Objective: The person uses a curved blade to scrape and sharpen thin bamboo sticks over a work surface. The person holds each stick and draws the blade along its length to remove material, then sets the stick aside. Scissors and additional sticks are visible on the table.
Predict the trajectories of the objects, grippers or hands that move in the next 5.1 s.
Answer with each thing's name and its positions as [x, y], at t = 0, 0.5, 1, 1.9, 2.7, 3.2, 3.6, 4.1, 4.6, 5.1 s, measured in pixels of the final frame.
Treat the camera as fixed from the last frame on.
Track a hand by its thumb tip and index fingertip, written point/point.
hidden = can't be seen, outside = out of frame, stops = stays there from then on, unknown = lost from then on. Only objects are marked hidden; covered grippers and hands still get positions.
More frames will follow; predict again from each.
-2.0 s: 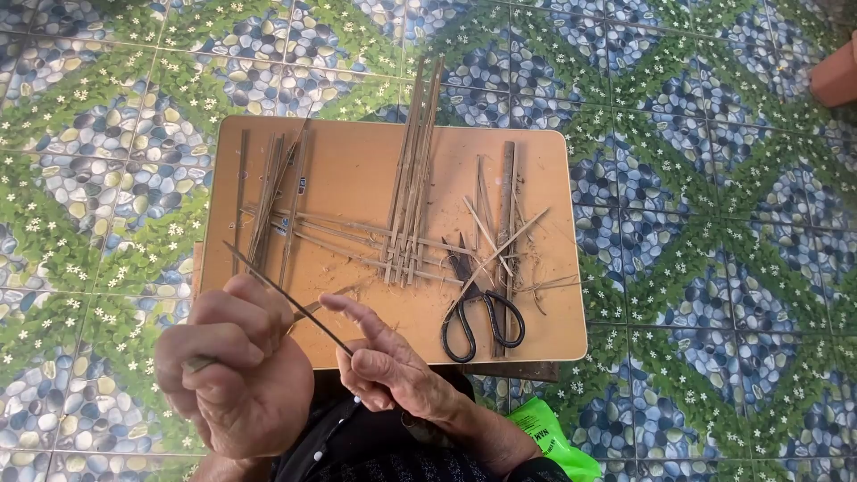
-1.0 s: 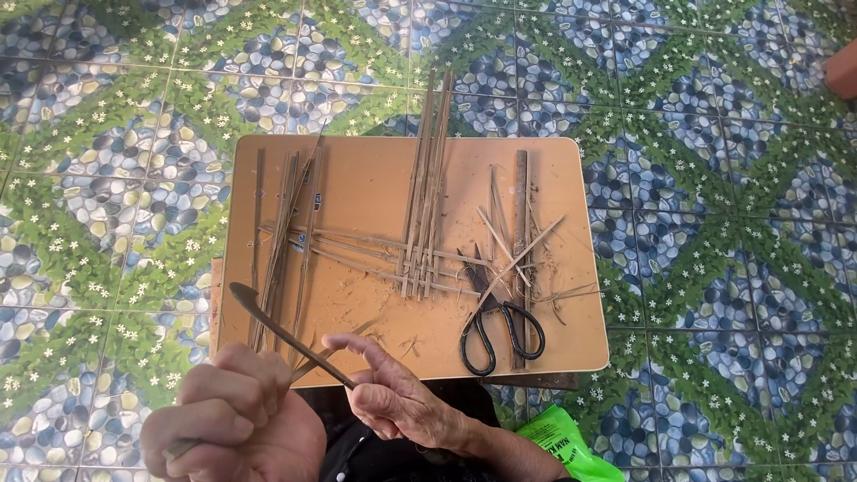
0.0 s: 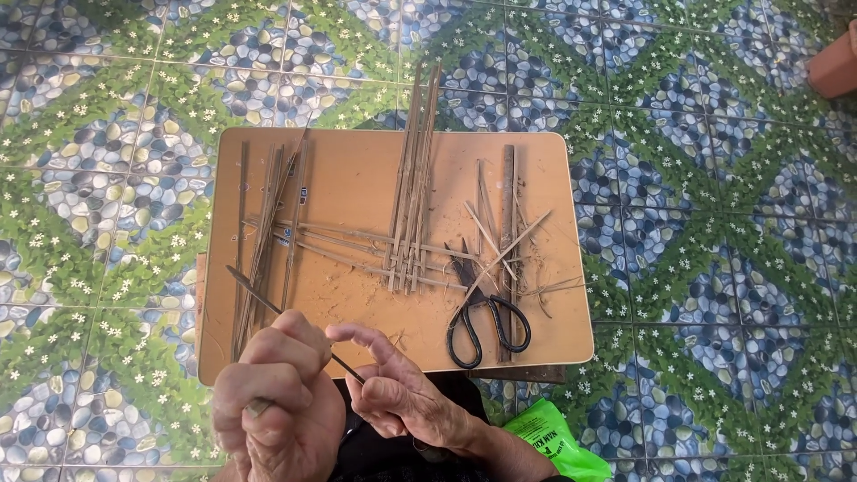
curved hooked blade: [335, 359] [321, 339] [318, 336] [320, 334] [317, 338] [318, 335] [328, 325] [335, 311] [310, 343] [315, 330]
thin bamboo strip: [257, 406] [311, 348] [306, 347] [295, 352] [293, 347] [292, 345] [297, 337] [268, 347] [279, 337] [245, 356]
left hand: [265, 418]/[302, 408] [238, 423]/[282, 410] [232, 425]/[277, 423] [207, 420]/[255, 416] [201, 406]/[253, 414] [199, 403]/[253, 410] [214, 434]/[234, 358] [209, 388]/[240, 409] [186, 419]/[235, 418] [164, 403]/[181, 442]
right hand: [368, 383]/[331, 332] [355, 368]/[325, 334] [350, 366]/[324, 334] [344, 357]/[324, 331] [350, 367]/[327, 325] [347, 362]/[327, 324] [347, 343]/[319, 326] [363, 341]/[332, 321] [344, 374]/[330, 307] [351, 362]/[328, 305]

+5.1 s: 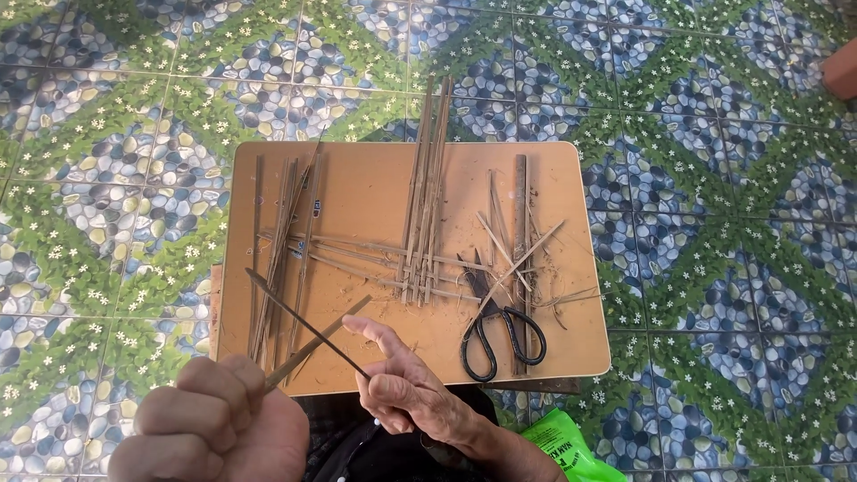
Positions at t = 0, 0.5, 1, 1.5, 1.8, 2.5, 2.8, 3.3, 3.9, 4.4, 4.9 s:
curved hooked blade: [335, 348] [385, 316] [411, 297] [391, 314] [393, 313] [351, 350] [374, 326] [341, 359] [351, 351] [357, 346] [415, 306]
thin bamboo strip: [270, 380] [296, 368] [345, 359] [350, 363] [355, 348] [334, 356] [312, 374] [349, 337] [365, 333] [331, 359] [318, 373]
left hand: [193, 430]/[209, 468] [101, 431]/[205, 444] [242, 433]/[283, 390] [328, 379]/[328, 394] [333, 362]/[334, 381] [319, 371]/[331, 369] [290, 400]/[304, 396] [319, 364]/[334, 352] [318, 367]/[333, 369] [310, 375]/[319, 385] [288, 398]/[299, 405]
right hand: [372, 382]/[346, 321] [429, 339]/[356, 329] [447, 326]/[385, 306] [415, 353]/[381, 310] [399, 365]/[402, 294] [368, 406]/[357, 315] [386, 383]/[392, 286] [361, 417]/[351, 322] [369, 405]/[362, 311] [379, 404]/[370, 304] [418, 356]/[422, 271]

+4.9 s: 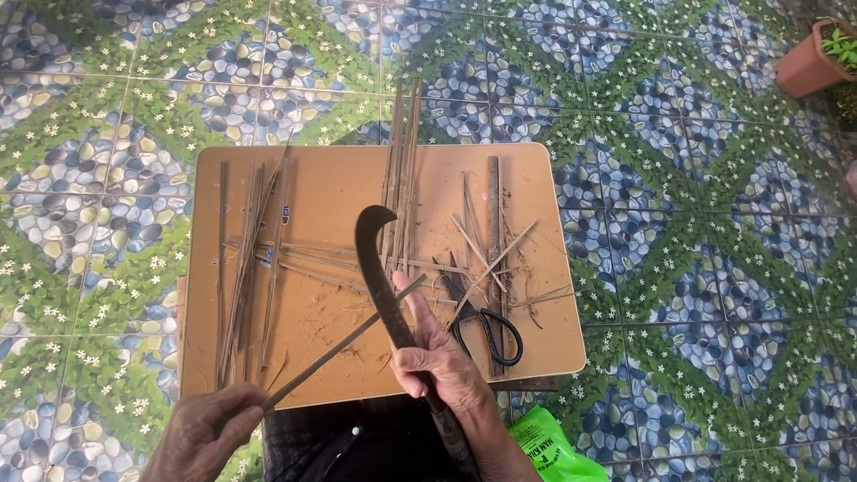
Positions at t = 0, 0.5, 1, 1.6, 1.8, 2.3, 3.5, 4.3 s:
curved hooked blade: [390, 311] [451, 290] [409, 296] [320, 357] [301, 372] [363, 323] [351, 338] [378, 309]
thin bamboo strip: [292, 384] [277, 398] [306, 349] [323, 323] [322, 339] [300, 386] [321, 392] [183, 389]
left hand: [260, 413]/[272, 419] [234, 429]/[248, 441] [293, 369]/[309, 363] [292, 382]/[314, 371] [292, 381]/[309, 370] [269, 420]/[286, 411] [304, 432]/[322, 406] [11, 472]/[84, 447]
right hand: [393, 361]/[396, 275] [451, 316]/[456, 255] [434, 362]/[386, 289] [338, 404]/[326, 312] [324, 424]/[314, 318] [371, 369]/[385, 276] [372, 381]/[343, 313] [402, 346]/[343, 321]

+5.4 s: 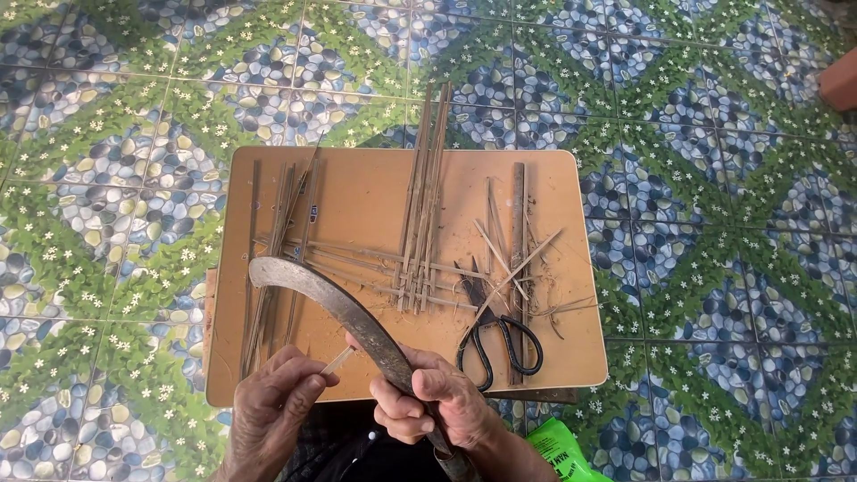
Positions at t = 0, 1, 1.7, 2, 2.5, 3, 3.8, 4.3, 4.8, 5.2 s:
curved hooked blade: [372, 337] [339, 360] [421, 300] [409, 315] [396, 312] [375, 316] [320, 317] [324, 324] [268, 385] [295, 359]
thin bamboo strip: [329, 367] [291, 382] [371, 362] [372, 345] [395, 338] [381, 352] [324, 352] [318, 349] [267, 406] [272, 373]
left hand: [321, 375]/[335, 379] [287, 389]/[297, 379] [359, 361]/[387, 380] [367, 343]/[392, 365] [395, 338]/[416, 355] [379, 353]/[399, 350] [320, 346]/[333, 342] [315, 348]/[325, 351] [266, 419]/[286, 400] [272, 379]/[288, 384]
right hand: [417, 379]/[348, 342] [381, 399]/[314, 366] [484, 380]/[397, 311] [506, 423]/[406, 328] [497, 444]/[399, 322] [493, 429]/[374, 356] [428, 388]/[337, 379] [420, 392]/[333, 358] [374, 426]/[285, 409] [371, 385]/[290, 383]

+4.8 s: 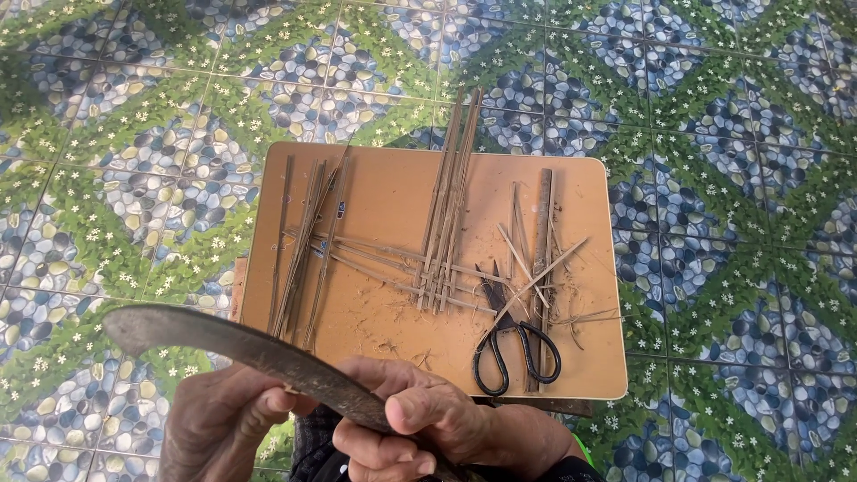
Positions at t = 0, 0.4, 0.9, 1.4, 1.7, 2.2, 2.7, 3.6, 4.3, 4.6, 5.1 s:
curved hooked blade: [295, 368] [321, 345] [363, 312] [375, 310] [393, 312] [399, 313] [390, 328] [379, 340] [407, 318] [398, 325] [397, 325]
thin bamboo strip: [291, 390] [295, 359] [264, 355] [268, 363] [276, 367] [281, 357] [283, 360] [281, 361] [305, 361] [303, 359] [302, 353]
left hand: [290, 402]/[308, 386] [295, 365]/[309, 371] [332, 333]/[340, 349] [346, 335]/[352, 358] [360, 334]/[365, 357] [369, 330]/[380, 332] [368, 340]/[373, 355] [362, 349]/[388, 337] [366, 344]/[382, 351] [364, 345]/[378, 353] [362, 344]/[385, 324]
right hand: [393, 416]/[309, 393] [392, 377]/[315, 369] [423, 345]/[344, 336] [433, 349]/[354, 332] [443, 354]/[360, 324] [447, 363]/[370, 324] [443, 382]/[364, 334] [428, 392]/[392, 355] [465, 385]/[375, 327] [453, 388]/[363, 329] [453, 387]/[363, 329]

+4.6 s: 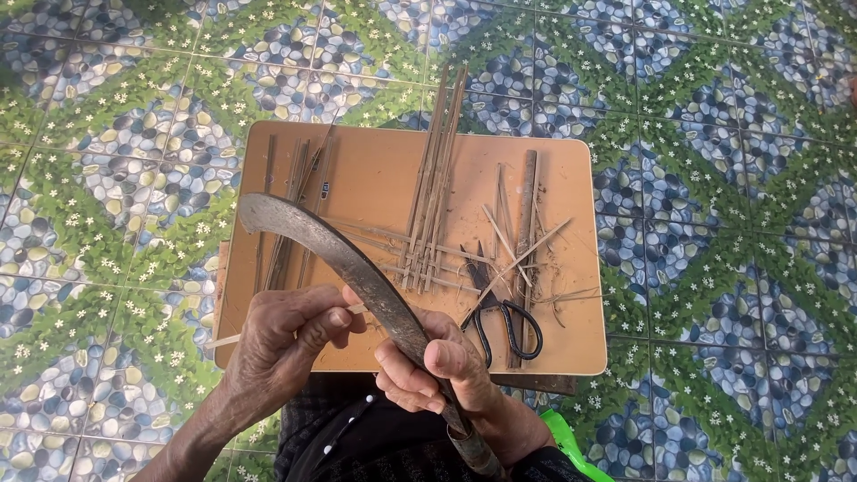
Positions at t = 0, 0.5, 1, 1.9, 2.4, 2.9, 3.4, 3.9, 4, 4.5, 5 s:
curved hooked blade: [378, 292] [376, 292] [372, 298] [358, 312] [303, 368] [269, 404] [283, 387] [306, 371] [322, 358] [342, 333] [348, 324]
thin bamboo strip: [284, 327] [283, 321] [274, 316] [270, 311] [256, 306] [258, 301] [263, 291] [273, 287] [272, 289] [262, 298] [265, 297]
left hand: [344, 313]/[360, 323] [343, 313]/[366, 295] [346, 313]/[343, 329] [340, 323]/[340, 336] [318, 360]/[312, 368] [317, 341]/[292, 379] [311, 382]/[316, 370] [318, 363]/[321, 363] [323, 351]/[326, 354] [335, 339]/[359, 336] [342, 335]/[366, 333]
right hand: [430, 349]/[344, 298] [430, 349]/[344, 298] [423, 348]/[343, 307] [412, 364]/[335, 325] [368, 451]/[319, 341] [344, 481]/[306, 366] [357, 471]/[324, 358] [380, 449]/[333, 356] [388, 431]/[337, 346] [406, 398]/[341, 331] [413, 388]/[353, 334]

